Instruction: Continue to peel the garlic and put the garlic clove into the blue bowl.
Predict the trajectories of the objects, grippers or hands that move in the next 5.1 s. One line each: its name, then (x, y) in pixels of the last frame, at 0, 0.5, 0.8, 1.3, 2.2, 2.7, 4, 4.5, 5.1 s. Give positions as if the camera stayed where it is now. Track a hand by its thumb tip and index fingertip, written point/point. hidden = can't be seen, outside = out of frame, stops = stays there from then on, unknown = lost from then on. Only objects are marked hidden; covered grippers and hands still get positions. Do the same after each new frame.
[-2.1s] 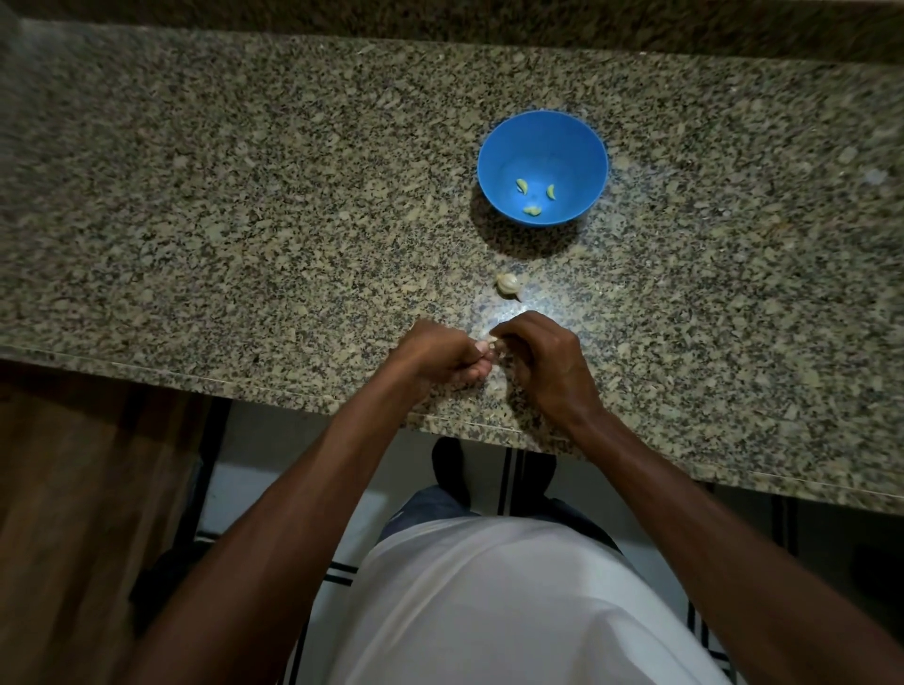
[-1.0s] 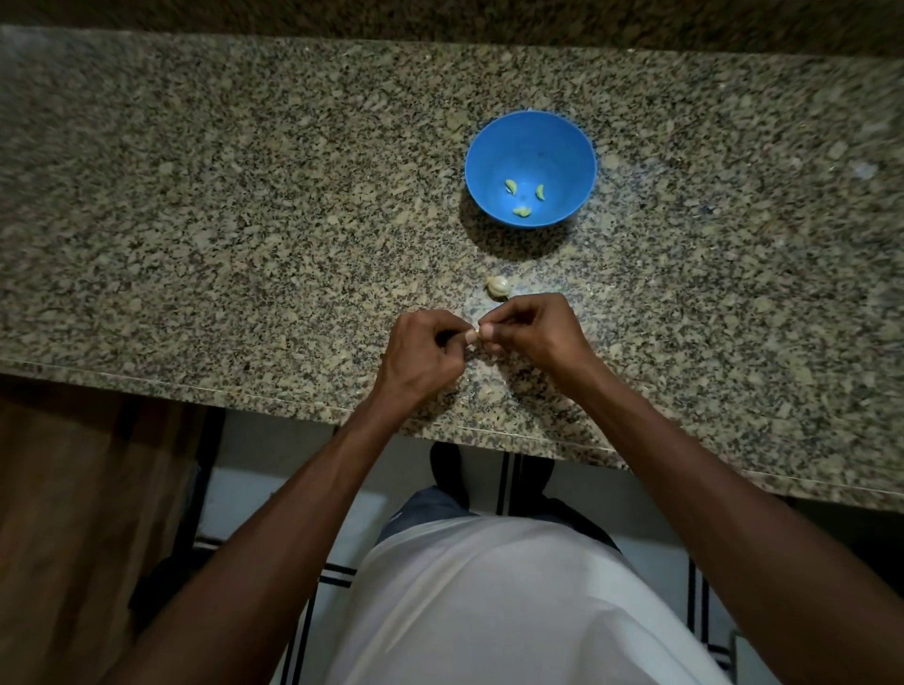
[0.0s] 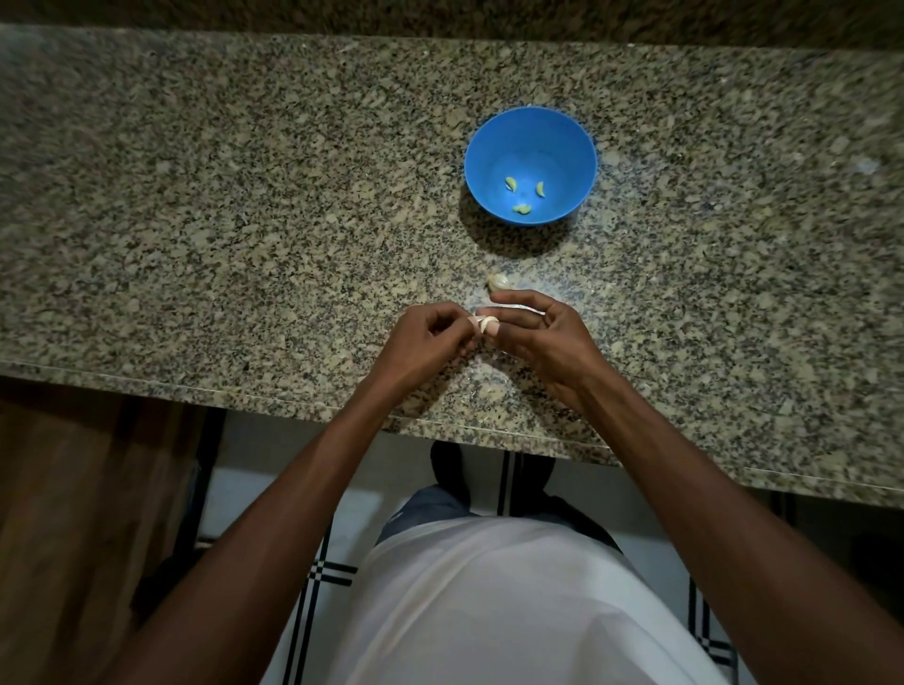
left hand: (469, 323)/(475, 338) (463, 342)/(465, 329) (488, 336)/(487, 330) (484, 334)/(483, 338) (476, 329)/(476, 318) (476, 326)/(475, 320) (470, 330)/(476, 331) (465, 323)/(469, 324) (483, 343)/(483, 333)
right hand: (488, 327)/(491, 301) (498, 340)/(500, 332) (497, 338)/(498, 330) (501, 335)/(497, 325) (497, 340)/(499, 328) (487, 338)/(488, 326) (491, 341)/(485, 327) (491, 337)/(488, 331) (497, 346)/(496, 335)

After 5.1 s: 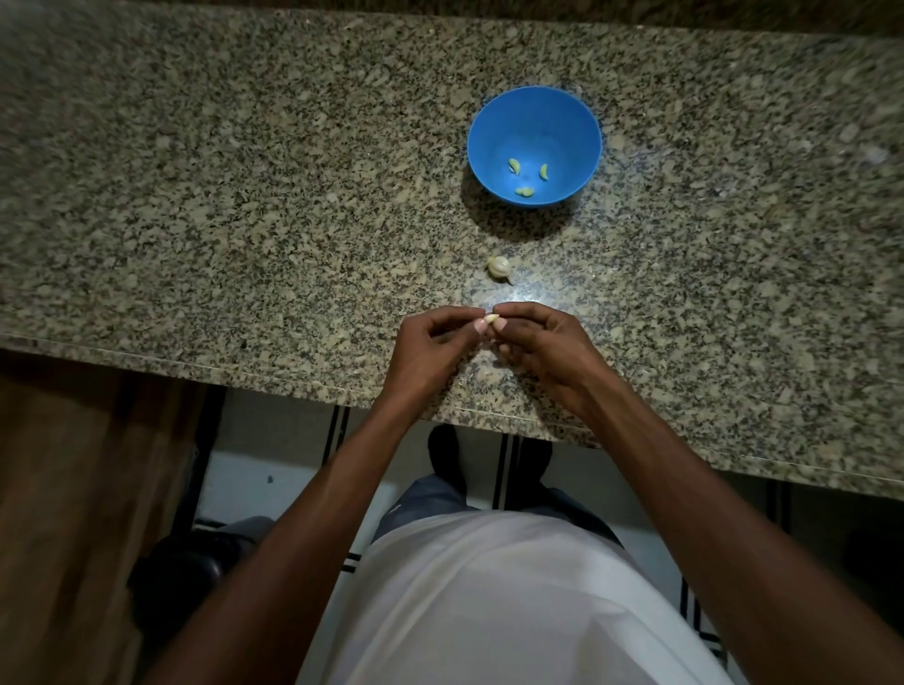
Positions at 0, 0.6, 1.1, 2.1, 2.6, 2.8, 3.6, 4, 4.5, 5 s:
garlic clove: (490, 319) (492, 316) (487, 315) (487, 326) (495, 317) (494, 318) (488, 322) (492, 322) (527, 328) (580, 269)
left hand: (481, 324)/(481, 314) (485, 325)/(484, 313) (483, 327)/(480, 313) (481, 331)/(485, 330) (492, 317)/(505, 322) (489, 316)/(504, 326) (485, 318)/(496, 334) (487, 317)/(497, 330) (480, 337)/(467, 330) (465, 308)/(468, 301)
right hand: (496, 328)/(494, 317) (498, 319)/(499, 308) (496, 319)/(496, 305) (494, 327)/(491, 310) (503, 322)/(494, 307) (500, 329)/(493, 309) (493, 327)/(488, 313) (496, 328)/(494, 316) (529, 334)/(529, 320) (601, 277)/(586, 277)

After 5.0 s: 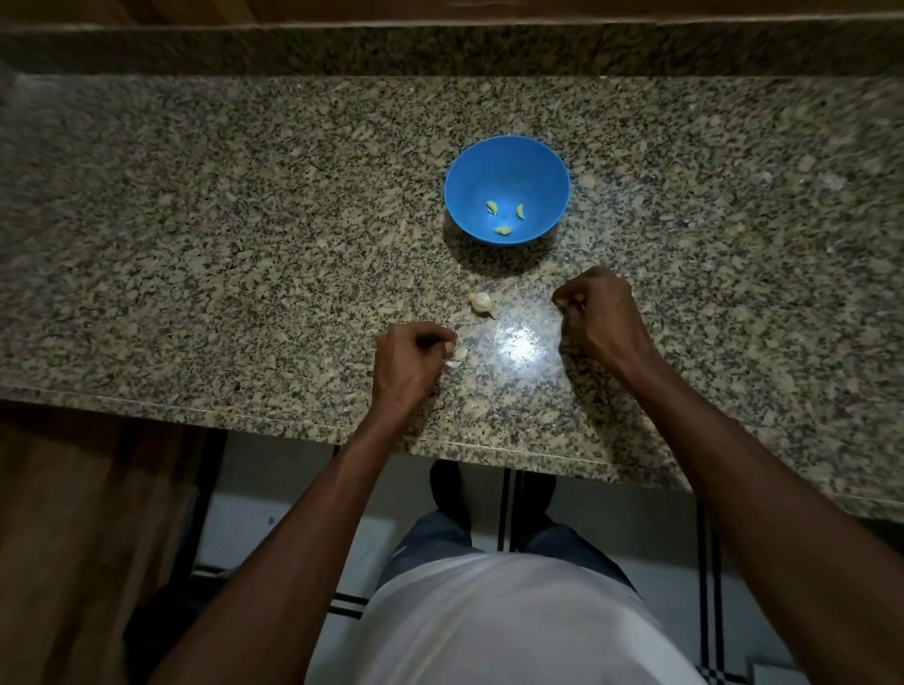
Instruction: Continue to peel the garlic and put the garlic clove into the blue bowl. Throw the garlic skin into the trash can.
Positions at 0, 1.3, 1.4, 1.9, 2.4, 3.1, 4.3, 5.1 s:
garlic skin pieces: (453, 362) (453, 362) (453, 362) (453, 362) hidden hidden (508, 383) (210, 520)
left hand: (449, 343)/(452, 336) (413, 331)/(441, 301) (401, 321)/(427, 272) (412, 371)/(408, 335) (439, 382)/(444, 382) (442, 398)/(452, 402) (461, 426)/(477, 410) (220, 522)/(210, 519)
right hand: (579, 308)/(564, 308) (507, 340)/(502, 334) (508, 349)/(497, 344) (486, 386)/(480, 372) (454, 395)/(451, 390) (510, 400)/(499, 403) (514, 381)/(512, 381) (288, 473)/(286, 476)

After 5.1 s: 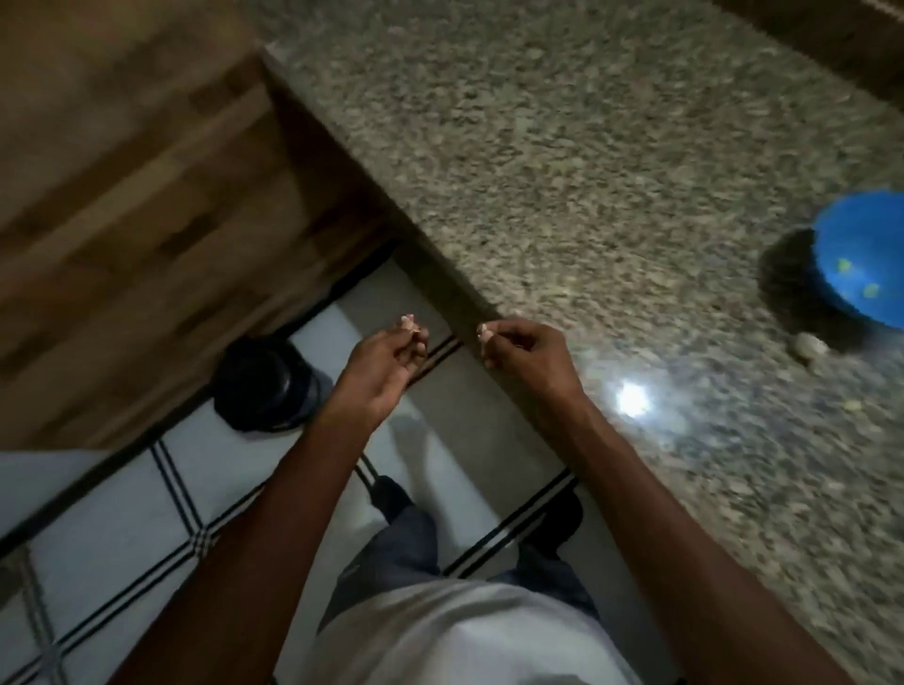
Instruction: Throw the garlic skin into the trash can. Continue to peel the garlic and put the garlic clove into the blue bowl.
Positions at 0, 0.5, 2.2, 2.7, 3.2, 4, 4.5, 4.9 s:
garlic skin pieces: (410, 323) (135, 396) hidden hidden hidden hidden hidden hidden
left hand: (411, 331)/(411, 322) (143, 402)/(142, 395) (242, 391)/(245, 409) (221, 384)/(237, 387) (235, 387)/(246, 385) (268, 277)/(266, 269) (638, 346)/(656, 318) (689, 373)/(691, 341)
right hand: (488, 339)/(482, 339) (201, 377)/(187, 377) (241, 386)/(247, 383) (227, 380)/(234, 373) (240, 383)/(252, 372) (319, 279)/(345, 264) (755, 433)/(795, 421) (851, 432)/(864, 408)

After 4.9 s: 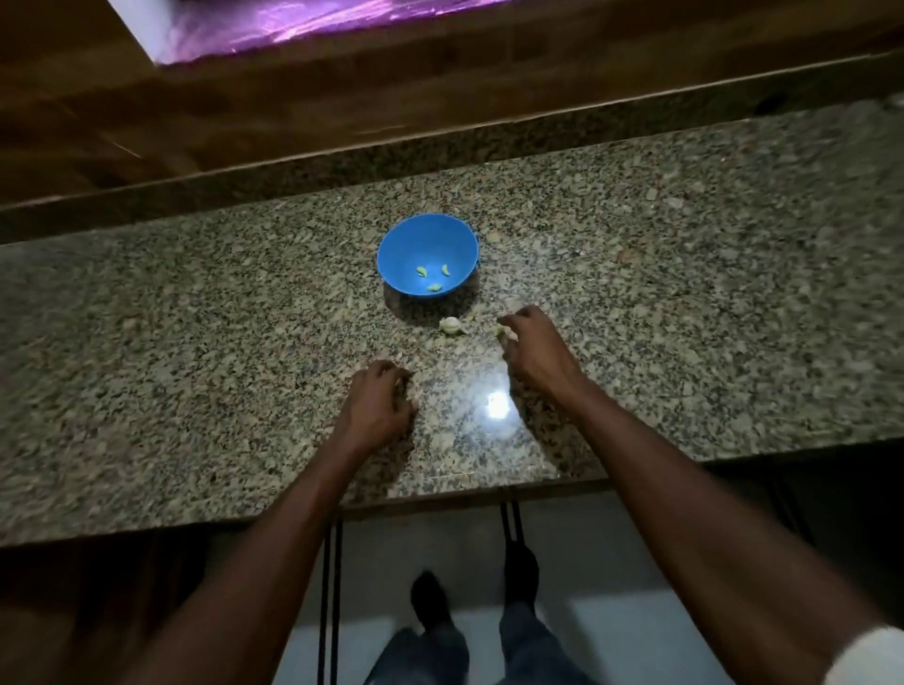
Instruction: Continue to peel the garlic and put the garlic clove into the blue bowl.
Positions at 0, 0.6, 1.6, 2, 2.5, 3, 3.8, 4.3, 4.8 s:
garlic bulb: (451, 325) (451, 325) (454, 340) (462, 348) (465, 363) (454, 368) (452, 355) (451, 370) (456, 361)
garlic clove: (503, 331) (446, 253) (445, 279) stops
left hand: (418, 403)/(405, 381) (434, 336)/(440, 306) (441, 333)/(442, 331) (461, 339)/(453, 334) (468, 360)/(460, 355) (461, 367)/(448, 367) (450, 358)/(442, 357) (443, 369)/(439, 370) (458, 362)/(448, 362)
right hand: (511, 342)/(504, 323) (445, 245)/(448, 248) (449, 341)/(450, 328) (460, 350)/(456, 334) (470, 368)/(465, 359) (461, 372)/(454, 364) (459, 364)/(456, 356) (455, 374)/(449, 365) (462, 366)/(454, 361)

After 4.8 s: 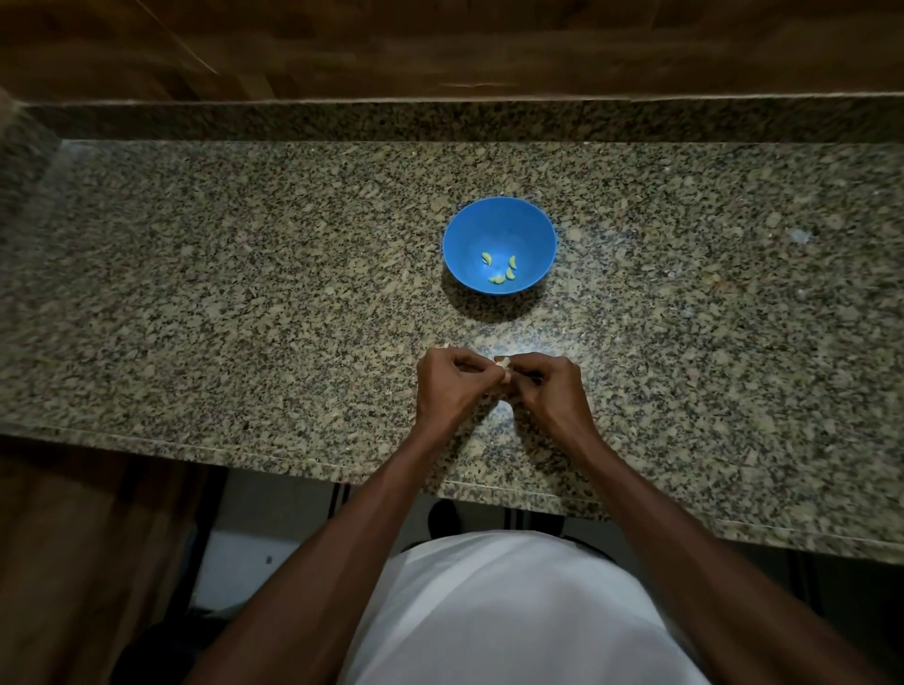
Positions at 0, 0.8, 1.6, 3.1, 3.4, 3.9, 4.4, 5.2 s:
garlic bulb: (504, 369) (501, 365) (505, 341) (493, 336) stops
garlic clove: hidden hidden (466, 368) (484, 380) (486, 388) hidden hidden hidden
left hand: (507, 375)/(496, 373) (498, 357)/(490, 363) (470, 373)/(468, 361) (454, 389)/(462, 377) (458, 390)/(461, 375) (474, 412)/(451, 341) (472, 401)/(451, 341) (459, 399)/(452, 340)
right hand: (509, 377)/(502, 370) (504, 369)/(505, 358) (504, 342)/(508, 331) (492, 380)/(491, 377) (488, 385)/(491, 381) (485, 393)/(492, 398) (476, 389)/(483, 395) (463, 381)/(467, 372)

